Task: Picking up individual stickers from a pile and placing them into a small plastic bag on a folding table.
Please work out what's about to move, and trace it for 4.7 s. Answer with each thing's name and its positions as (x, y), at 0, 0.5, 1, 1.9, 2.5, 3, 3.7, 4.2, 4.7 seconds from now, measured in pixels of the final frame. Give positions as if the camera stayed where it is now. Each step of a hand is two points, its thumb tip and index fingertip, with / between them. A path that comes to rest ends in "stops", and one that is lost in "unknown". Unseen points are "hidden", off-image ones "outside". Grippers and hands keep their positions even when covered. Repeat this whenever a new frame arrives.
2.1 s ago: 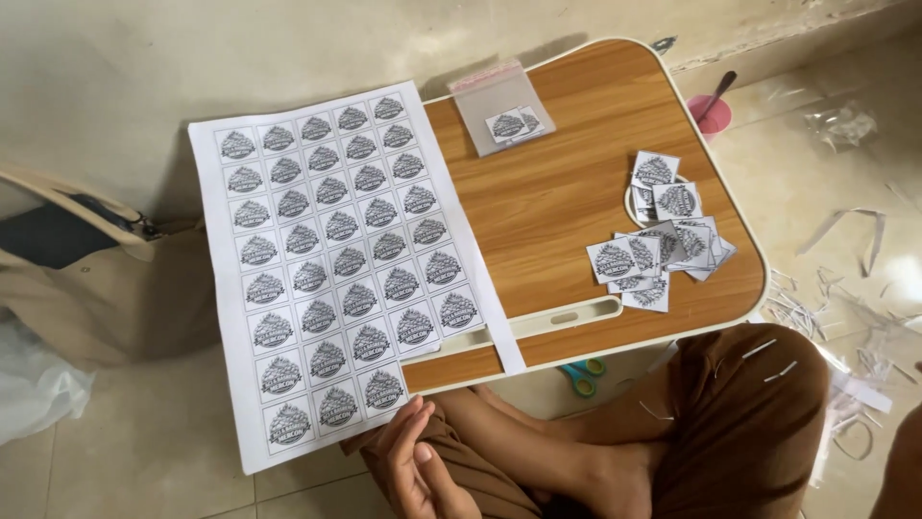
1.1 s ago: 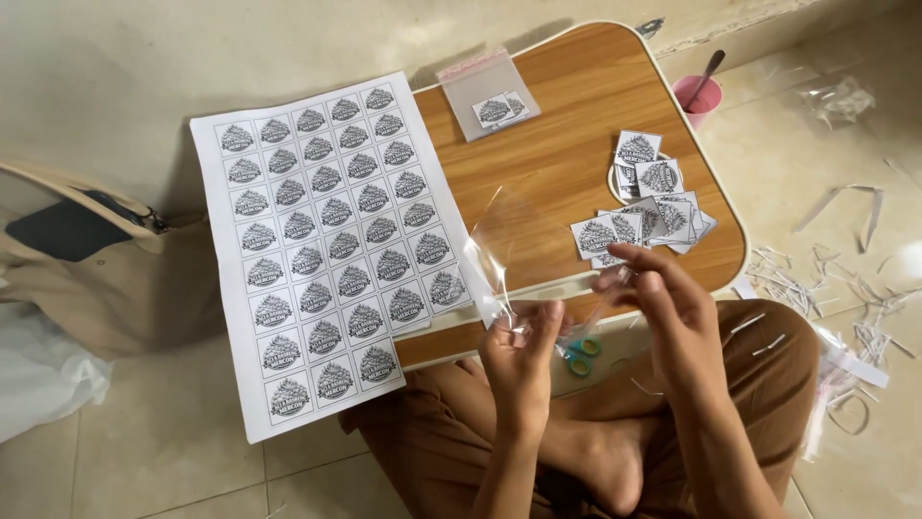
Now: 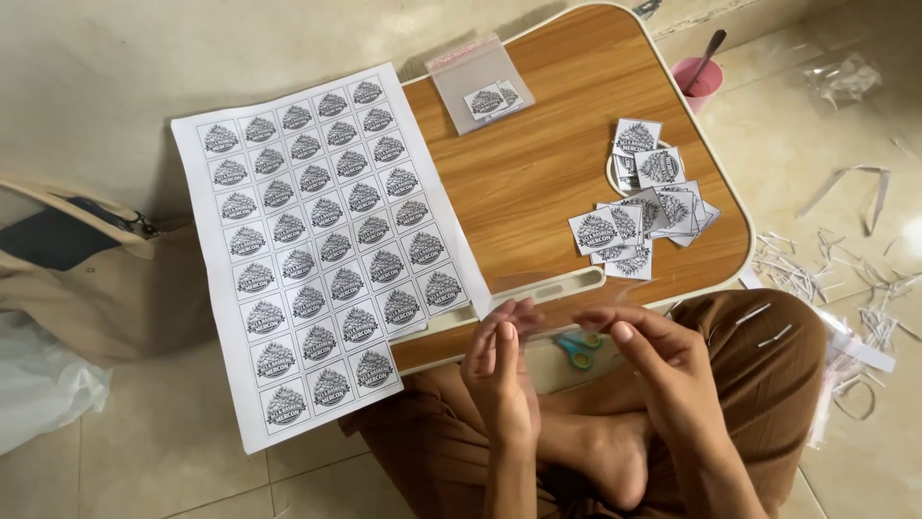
clear plastic bag: (555, 306) (581, 333) (573, 354) (571, 343) (567, 335) (562, 335) (497, 313) (501, 307) (493, 306)
square logo sticker: (595, 231) (595, 231) (595, 231) (595, 231) (595, 231) (595, 231) (595, 231) (595, 227) (597, 199)
left hand: (513, 331)/(511, 306) (515, 344)/(508, 279) (553, 342)/(523, 274) (575, 346)/(547, 281) (562, 369)/(533, 270) (545, 354)/(529, 271) (446, 294)/(452, 256) (448, 287)/(456, 244) (444, 291)/(446, 247)
right hand: (615, 331)/(590, 316) (642, 331)/(577, 308) (627, 343)/(555, 321) (643, 331)/(563, 318) (652, 328)/(567, 289) (632, 326)/(550, 311) (627, 226)/(629, 218) (584, 239)/(595, 199) (608, 193)/(607, 185)

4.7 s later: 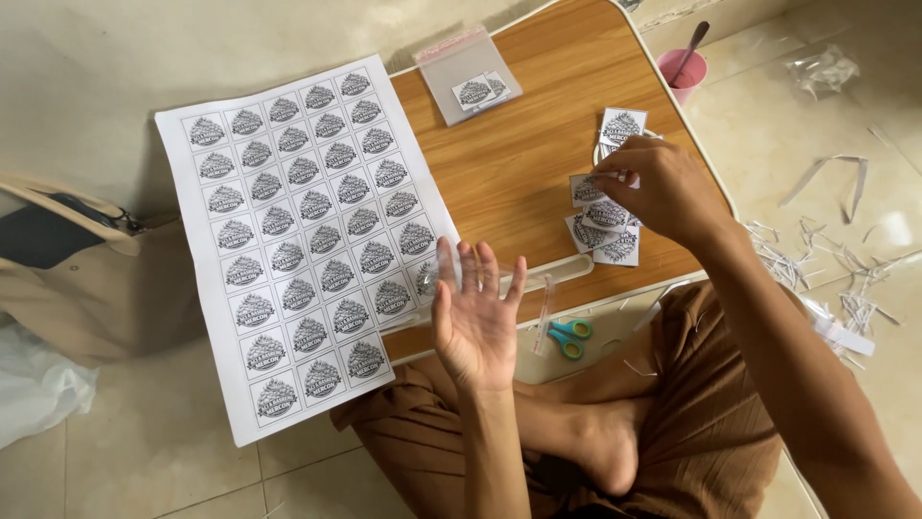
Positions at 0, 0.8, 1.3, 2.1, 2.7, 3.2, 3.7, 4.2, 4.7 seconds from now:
clear plastic bag: (487, 296) (499, 288) (521, 296) (531, 298) (560, 305) (572, 315) (577, 313) (566, 314) (555, 305)
square logo sticker: (589, 189) (583, 289) (567, 297) (540, 294) (536, 290) (539, 277) (540, 277) (528, 275) (504, 274)
left hand: (438, 281)/(440, 238) (460, 284)/(442, 237) (486, 282)/(471, 235) (472, 283)/(476, 237) (496, 287)/(505, 229) (514, 296)/(538, 235) (564, 302)/(558, 239) (546, 299)/(564, 239) (510, 293)/(505, 239)
right hand: (599, 184)/(599, 176) (612, 272)/(613, 261) (584, 282)/(580, 283) (614, 358)/(585, 324) (594, 384)/(560, 311) (591, 381)/(557, 302) (588, 375)/(563, 314) (594, 364)/(555, 312) (626, 347)/(614, 306)

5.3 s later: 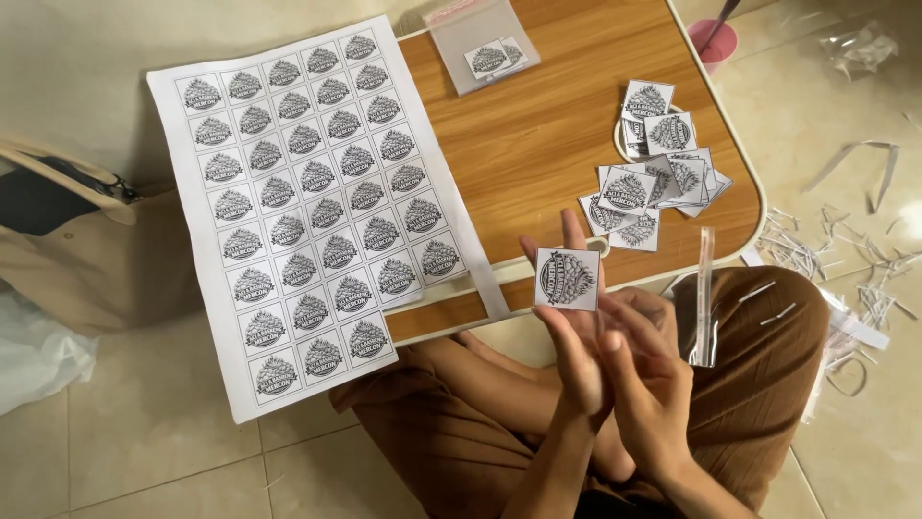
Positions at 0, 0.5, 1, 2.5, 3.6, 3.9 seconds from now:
clear plastic bag: (622, 293) (652, 289) (558, 231) (483, 30) (483, 41) (486, 45)
square logo sticker: (566, 278) (605, 333) (583, 286) (501, 19) (503, 56) (509, 57)
left hand: (536, 312)/(539, 235) (569, 315)/(594, 270) (562, 273)/(564, 268) (506, 298)/(516, 271) (496, 278)/(512, 256) (493, 201)/(495, 182)
right hand: (607, 341)/(600, 305) (667, 324)/(646, 326) (607, 310)/(600, 296) (524, 22)/(526, 27) (521, 52)/(522, 62) (537, 48)/(535, 56)

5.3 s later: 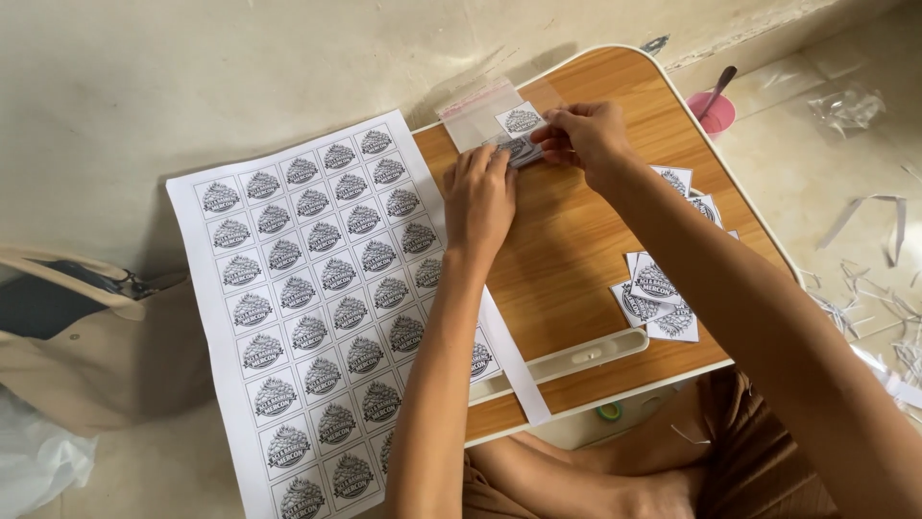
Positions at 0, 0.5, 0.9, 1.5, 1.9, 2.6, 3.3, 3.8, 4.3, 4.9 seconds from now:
clear plastic bag: (504, 112) (489, 128) (501, 133) stops
square logo sticker: (520, 121) (505, 140) (511, 152) stops
left hand: (513, 172)/(506, 154) (466, 163)/(469, 168) (462, 164)/(463, 173) (471, 160)/(466, 162) (473, 157)/(468, 161) (481, 163)/(468, 150) (484, 159)/(457, 140) (487, 151)/(452, 137) (586, 237)/(567, 187) (591, 247)/(567, 200)
right hand: (552, 113)/(547, 119) (531, 126)/(530, 133) (555, 115)/(554, 144) (567, 132)/(558, 140) (565, 139)/(553, 144) (572, 141)/(560, 141) (546, 160)/(559, 138) (594, 135)/(580, 123) unknown

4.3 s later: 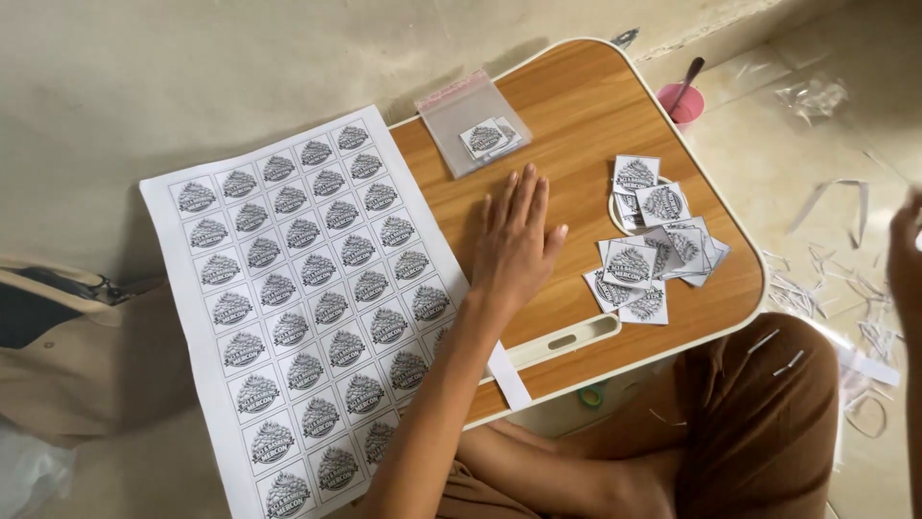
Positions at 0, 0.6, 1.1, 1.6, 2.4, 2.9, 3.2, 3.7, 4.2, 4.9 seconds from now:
clear plastic bag: hidden hidden hidden hidden (551, 185) (509, 183) (506, 195) (500, 179) (521, 191) (509, 189)
left hand: (563, 224)/(543, 175) (567, 234)/(543, 189) (566, 233)/(544, 190) (568, 224)/(556, 190) (531, 201)/(534, 188) (502, 201)/(502, 202) (504, 197)/(504, 187) (511, 207)/(498, 178) (527, 205)/(507, 158) (453, 186)/(449, 158)

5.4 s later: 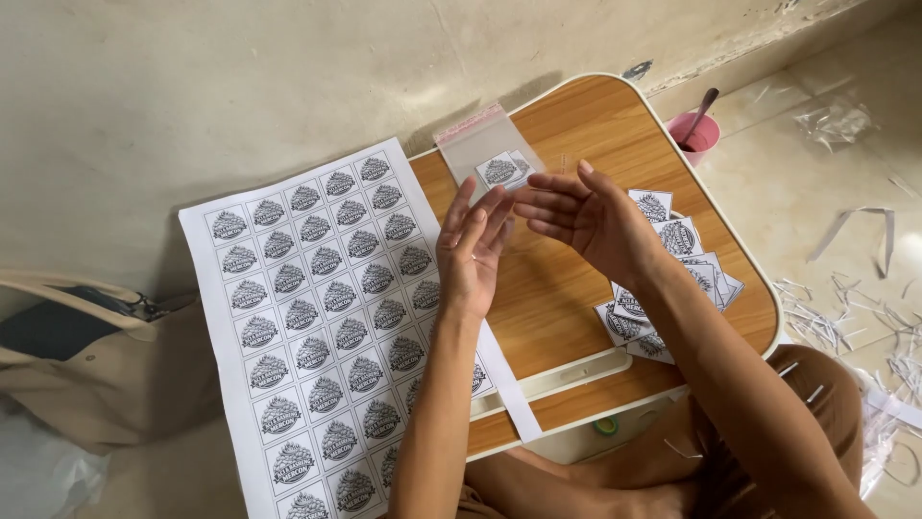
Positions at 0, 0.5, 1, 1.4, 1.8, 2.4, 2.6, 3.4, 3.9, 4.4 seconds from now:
clear plastic bag: (521, 209) (522, 221) (527, 219) (522, 218) (516, 220) (515, 229) (513, 225) (483, 219) (491, 228) (498, 230)
square logo sticker: (628, 301) (628, 301) (628, 301) (628, 301) (628, 301) (628, 301) (628, 301) (628, 301) (628, 301) (616, 284)
left hand: (481, 212)/(468, 179) (499, 216)/(488, 185) (489, 215)/(503, 179) (483, 226)/(498, 174) (506, 232)/(503, 174) (509, 232)/(498, 169) (492, 229)/(491, 167) (428, 212)/(441, 173) (429, 204)/(451, 170) (435, 206)/(458, 170)
right hand: (589, 165)/(532, 178) (583, 173)/(512, 192) (593, 168)/(521, 179) (600, 164)/(523, 176) (597, 166)/(520, 176) (579, 184)/(499, 199) (571, 191)/(497, 208) (781, 210)/(721, 199) (653, 324)/(671, 303) (645, 311)/(668, 307)

